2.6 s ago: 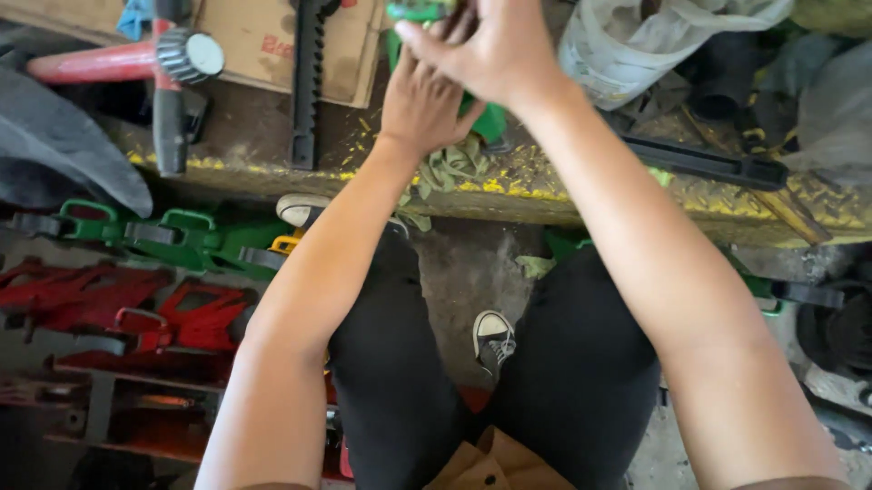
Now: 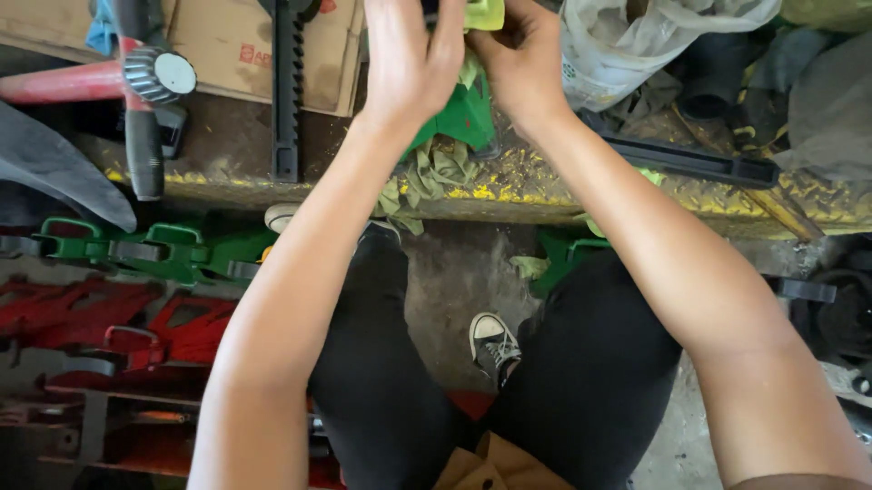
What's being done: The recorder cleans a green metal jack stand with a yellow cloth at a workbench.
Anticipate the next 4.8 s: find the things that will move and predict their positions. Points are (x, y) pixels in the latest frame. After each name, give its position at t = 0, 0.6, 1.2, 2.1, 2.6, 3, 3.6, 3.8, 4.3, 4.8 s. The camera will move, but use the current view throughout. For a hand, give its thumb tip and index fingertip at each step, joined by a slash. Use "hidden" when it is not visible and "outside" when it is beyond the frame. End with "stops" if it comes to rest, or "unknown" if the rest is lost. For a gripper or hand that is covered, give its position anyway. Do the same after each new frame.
green metal jack stand: (456, 88) (445, 81) (427, 85) (430, 67) (430, 63) (428, 89) (424, 80) (423, 81) (424, 75) (414, 87)
yellow cloth: (482, 16) (463, 20) (473, 83) (490, 130) (489, 81) (464, 66) (424, 141) (412, 149) (399, 118) (403, 142)
right hand: (466, 28)/(465, 6) (464, 43)/(462, 28) (474, 98)/(476, 59) (477, 102)/(465, 80) (497, 42)/(473, 30) (485, 80)/(463, 58) (444, 182)/(428, 144) (441, 205)/(415, 164) (436, 194)/(406, 138) (437, 205)/(406, 158)

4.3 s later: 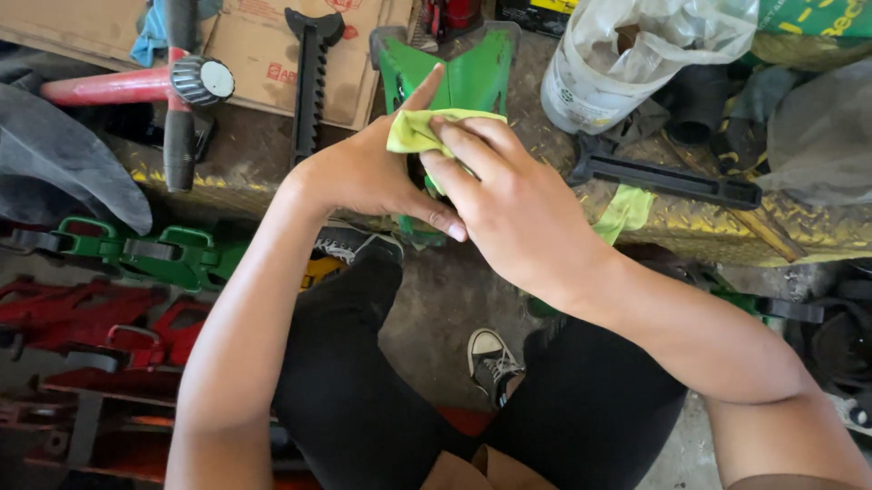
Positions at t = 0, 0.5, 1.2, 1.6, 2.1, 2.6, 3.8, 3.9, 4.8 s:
green metal jack stand: (450, 98) (441, 107) (445, 106) (449, 110) (446, 112) (449, 110) (453, 124) stops
yellow cloth: (429, 132) (432, 152) (447, 127) (454, 128) (450, 124) (447, 146) (515, 42) (474, 75) (541, 47)
left hand: (455, 234)/(432, 55) (459, 240)/(430, 62) (472, 231)/(439, 72) (467, 256)/(443, 117) (463, 261)/(439, 117) (461, 268)/(448, 126) (462, 274)/(444, 98) (464, 280)/(444, 102) (468, 276)/(452, 107)
right hand: (457, 200)/(434, 149) (459, 209)/(434, 166) (466, 146)/(452, 125) (459, 159)/(450, 129) (478, 159)/(449, 136) (475, 181)/(446, 160) (500, 71)/(505, 53) (482, 95)/(482, 76) (535, 48)/(554, 37)

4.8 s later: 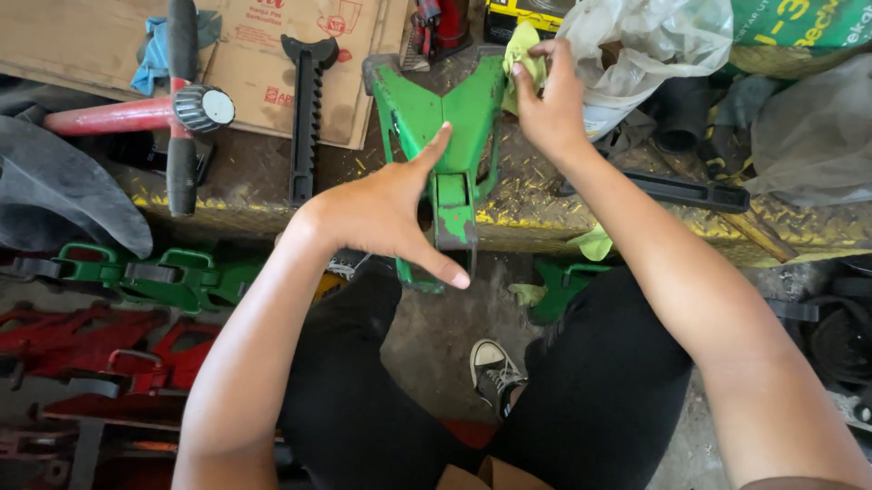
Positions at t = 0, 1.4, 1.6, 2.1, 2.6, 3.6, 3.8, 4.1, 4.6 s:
green metal jack stand: (444, 140) (430, 141) (426, 140) (418, 141) (419, 142) (417, 136) (411, 146) (419, 139) (434, 131)
yellow cloth: (522, 63) (415, 54) (371, 32) (335, 53) (326, 34) (381, 74) (396, 91) (470, 68) (487, 72)
left hand: (460, 284)/(438, 123) (449, 286)/(436, 124) (446, 285)/(432, 125) (444, 280)/(429, 122) (447, 281)/(431, 124) (439, 260)/(423, 119) (435, 263)/(425, 130) (433, 269)/(435, 119) (438, 244)/(437, 105)
right hand: (517, 64)/(534, 53) (415, 80)/(413, 58) (381, 59)/(372, 44) (364, 71)/(353, 64) (355, 57)/(348, 47) (395, 94)/(381, 85) (411, 118)/(397, 100) (475, 98)/(474, 80) (492, 93)/(489, 74)

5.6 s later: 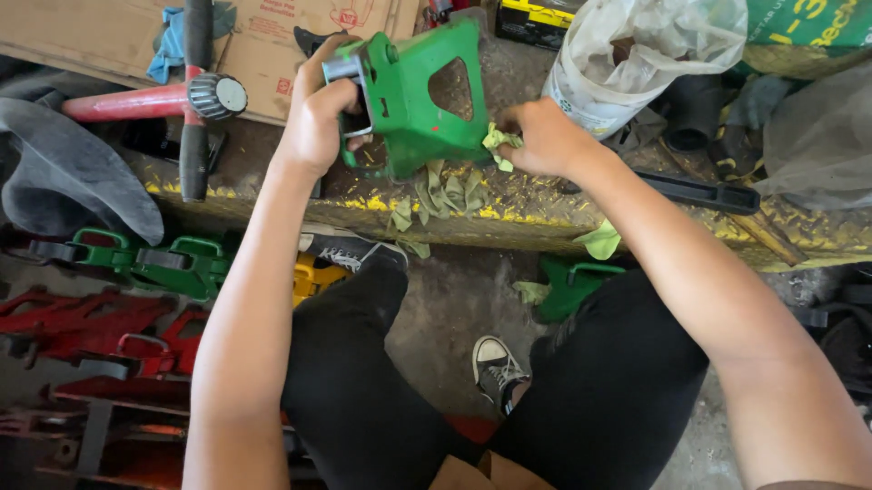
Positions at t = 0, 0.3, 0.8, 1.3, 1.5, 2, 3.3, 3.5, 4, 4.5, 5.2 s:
green metal jack stand: (413, 98) (416, 99) (365, 96) (362, 98) (365, 98) (407, 99) (417, 96) (422, 96) (437, 96) (437, 92) (438, 127)
yellow cloth: (501, 144) (500, 138) (472, 157) (480, 134) (486, 115) (439, 112) (406, 189) (403, 207) hidden hidden (481, 202)
left hand: (352, 95)/(375, 49) (362, 95)/(375, 53) (290, 81)/(308, 81) (294, 95)/(305, 68) (294, 90)/(309, 67) (355, 88)/(364, 42) (422, 84)/(402, 55) (445, 92)/(420, 57) (466, 104)/(436, 62) (475, 107)/(441, 56) (480, 124)/(456, 79)
right hand: (501, 150)/(497, 130) (502, 148)/(507, 131) (477, 163)/(475, 144) (479, 131)/(490, 120) (490, 111)/(498, 101) (451, 130)/(440, 107) (413, 191)/(405, 178) (415, 195)/(396, 175) (384, 205)/(372, 184) (370, 199)/(376, 183) (483, 195)/(488, 170)

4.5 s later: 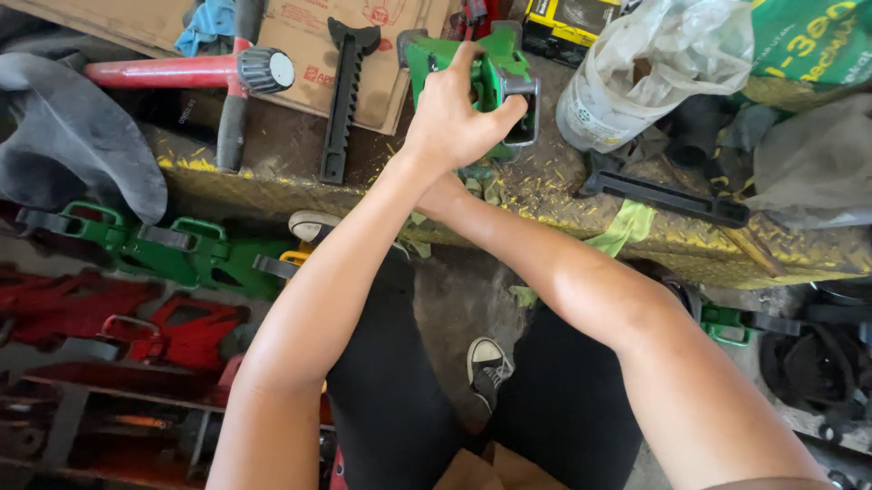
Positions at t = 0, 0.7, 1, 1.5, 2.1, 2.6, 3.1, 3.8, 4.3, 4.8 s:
green metal jack stand: (481, 82) (475, 116) (470, 114) (528, 92) (518, 92) (508, 96) (499, 96) (497, 100) (503, 116) (499, 88)
yellow cloth: hidden (498, 196) (552, 137) (562, 96) (549, 114) (541, 92) (537, 106) (534, 82) (528, 110) (543, 71)
left hand: (517, 99)/(487, 50) (517, 115)/(496, 73) (507, 115)/(479, 59) (542, 154)/(520, 80) (534, 170)/(506, 73) (525, 209)/(497, 68) (520, 217)/(491, 80) (519, 207)/(500, 67) (511, 236)/(489, 96) (501, 184)/(488, 39)
right hand: (386, 187)/(392, 172) (502, 188)/(505, 166) (557, 137)/(561, 122) (566, 110)/(563, 90) (562, 122)/(557, 104) (551, 107)/(551, 86) (542, 102)/(525, 99) (539, 84)/(527, 83) (524, 124)/(516, 114) (539, 89)/(535, 72)

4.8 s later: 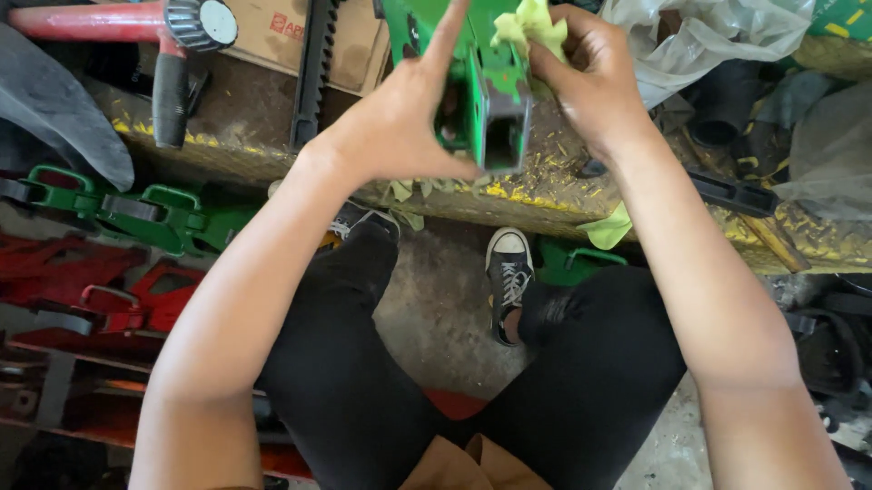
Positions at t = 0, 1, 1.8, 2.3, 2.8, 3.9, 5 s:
yellow cloth: (531, 30) (529, 24) (538, 38) (524, 59) (488, 134) (490, 177) (477, 87)
left hand: (474, 170)/outside (482, 127)/(456, 16) (474, 163)/(474, 24) (494, 151)/(465, 19) (474, 171)/(461, 14) (472, 206)/(470, 54) (476, 194)/(454, 38)
right hand: (525, 53)/(522, 30) (532, 52)/(524, 17) (525, 36)/(531, 46) (519, 70)/(541, 46) (526, 146)/(501, 120) (519, 179)/(515, 147) (497, 95)/(503, 81)

